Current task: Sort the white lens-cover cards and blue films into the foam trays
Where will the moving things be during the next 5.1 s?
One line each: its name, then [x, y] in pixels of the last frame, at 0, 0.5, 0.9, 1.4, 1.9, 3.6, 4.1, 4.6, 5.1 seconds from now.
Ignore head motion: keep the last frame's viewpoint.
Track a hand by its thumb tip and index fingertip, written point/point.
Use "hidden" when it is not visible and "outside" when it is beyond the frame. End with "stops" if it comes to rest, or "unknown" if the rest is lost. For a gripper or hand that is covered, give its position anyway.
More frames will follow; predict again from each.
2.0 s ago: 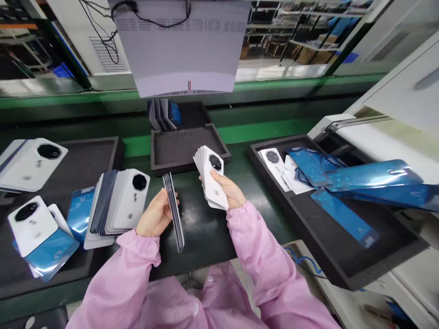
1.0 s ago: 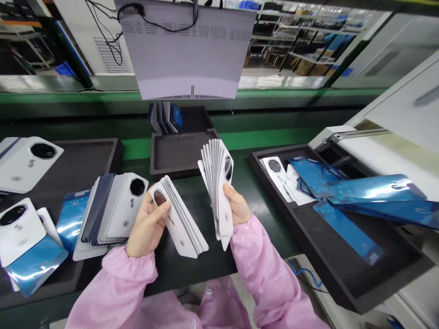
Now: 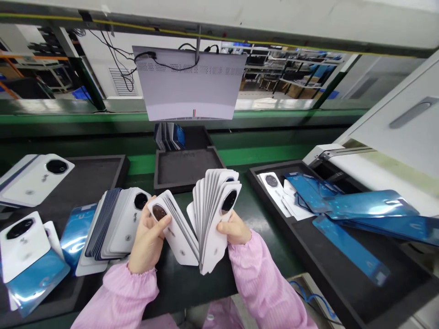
thick stack of white phone covers: [215, 218] [213, 203] [206, 198] [204, 214] [196, 211] [185, 242] [181, 224] [182, 244] [192, 136]
thin stack of white phone covers: [175, 228] [164, 215] [178, 212] [178, 215] [150, 226] stops
left hand: [169, 213]/[157, 194] [175, 220]/[143, 200] [178, 217]/[168, 207] [177, 216]/[170, 200] [182, 217]/[184, 206] unknown
right hand: [216, 226]/[205, 214] [202, 215]/[199, 206] [199, 208]/[202, 198] [203, 213]/[198, 205] [193, 208]/[192, 200] [185, 244]/[180, 237] [181, 251]/[179, 228] [205, 217]/[185, 215] [193, 151]/[199, 141]

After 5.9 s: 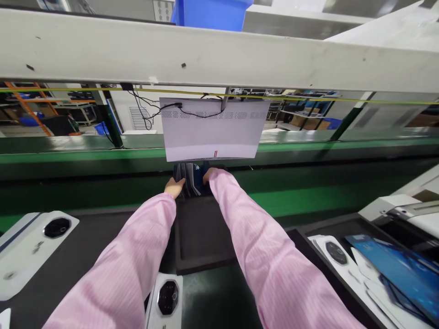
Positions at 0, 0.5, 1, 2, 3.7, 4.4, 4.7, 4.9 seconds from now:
thin stack of white phone covers: [167, 305] [167, 305] [167, 305] [167, 305] outside [185, 327] stops
left hand: [181, 177]/[178, 176] [186, 180]/[183, 178] [187, 179]/[179, 176] [170, 197]/[161, 181] outside unknown
right hand: [202, 172]/[204, 171] [194, 177]/[203, 172] unknown

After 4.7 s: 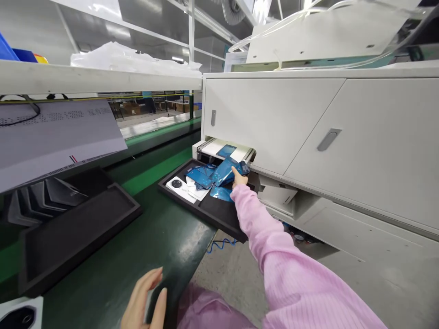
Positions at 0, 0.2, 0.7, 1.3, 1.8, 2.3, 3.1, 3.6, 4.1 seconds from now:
bunch of blue-filmed covers: [228, 171] [226, 170] [191, 219] [164, 238] [166, 242] [160, 242] [168, 258] [166, 244] [167, 244]
blue-filmed phone cover: [221, 194] [221, 194] [221, 194] [222, 195] [163, 235] hidden hidden hidden hidden
blue-filmed phone cover: [226, 151] [226, 151] [226, 151] [226, 151] [226, 151] [216, 182] [171, 252] hidden hidden
left hand: [165, 292]/[164, 272] [178, 257]/[179, 246] [207, 240]/[167, 201] [149, 215]/[153, 213] [144, 220]/[149, 210] [140, 219]/[147, 210] [154, 216]/[165, 214] stops
right hand: [237, 165]/[239, 165] [227, 167]/[228, 168] [198, 205]/[194, 207] [226, 203]/[228, 191] [166, 236]/[168, 218] [218, 174]/[222, 171] [155, 236]/[153, 237] [196, 177]/[213, 166] [197, 164]/[199, 162]

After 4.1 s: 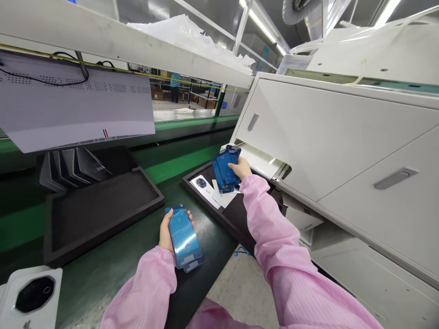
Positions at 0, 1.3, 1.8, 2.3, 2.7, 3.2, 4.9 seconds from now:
bunch of blue-filmed covers: [185, 239] [168, 256] [174, 259] [167, 247] [168, 245] [169, 245] [175, 234]
loose pile of blue-filmed covers: [227, 170] [194, 239] [175, 255] hidden hidden hidden hidden
left hand: [176, 209]/[188, 210] [159, 219]/[174, 219] [168, 224]/[177, 220] [154, 218]/[173, 217] stops
right hand: [226, 163]/[228, 161] [191, 228]/[188, 225] [166, 230]/[150, 218] [230, 182]/[232, 180] [227, 195]/[231, 184] unknown

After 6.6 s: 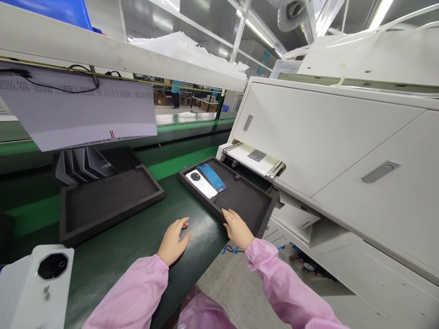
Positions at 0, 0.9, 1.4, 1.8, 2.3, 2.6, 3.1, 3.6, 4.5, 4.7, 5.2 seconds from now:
bunch of blue-filmed covers: [211, 177] [208, 172] [207, 167] [211, 173] [211, 172] [210, 172] [209, 172] [210, 174] [207, 167] [212, 165] [208, 173]
left hand: [188, 231]/[191, 219] [206, 202]/[202, 188] [203, 202]/[202, 189] [203, 201]/[202, 189] [202, 201]/[202, 189] [202, 201]/[203, 188] [201, 200]/[203, 188] [201, 200]/[203, 188] [201, 200]/[203, 189] [201, 200]/[203, 189] [208, 196]/[210, 187]
right hand: [227, 224]/[219, 209] [205, 176]/[209, 174] [208, 172]/[210, 168] [210, 170]/[215, 168] [208, 173]/[213, 168] [207, 176]/[208, 172] [207, 166]/[208, 167] [208, 163]/[209, 163] [205, 149]/[206, 149] [217, 135]/[219, 132] [202, 169]/[205, 162]

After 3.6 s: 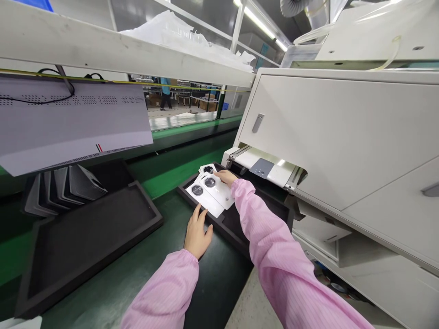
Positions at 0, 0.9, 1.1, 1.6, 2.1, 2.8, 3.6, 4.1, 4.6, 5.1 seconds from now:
thin stack of white phone covers: outside outside outside outside outside outside outside outside outside [101, 315]
bunch of blue-filmed covers: [216, 187] [213, 179] [219, 178] [215, 186] [214, 183] [219, 203] stops
left hand: [209, 225]/[209, 209] [209, 225]/[210, 210] [208, 225]/[210, 210] [217, 221]/[218, 208] [226, 205]/[221, 190] [214, 233]/[212, 212] unknown
right hand: [213, 174]/[214, 174] [208, 157]/[210, 157] [222, 142]/[224, 137] [206, 183]/[209, 173] [211, 182]/[217, 181] [247, 181]/[246, 184] outside unknown

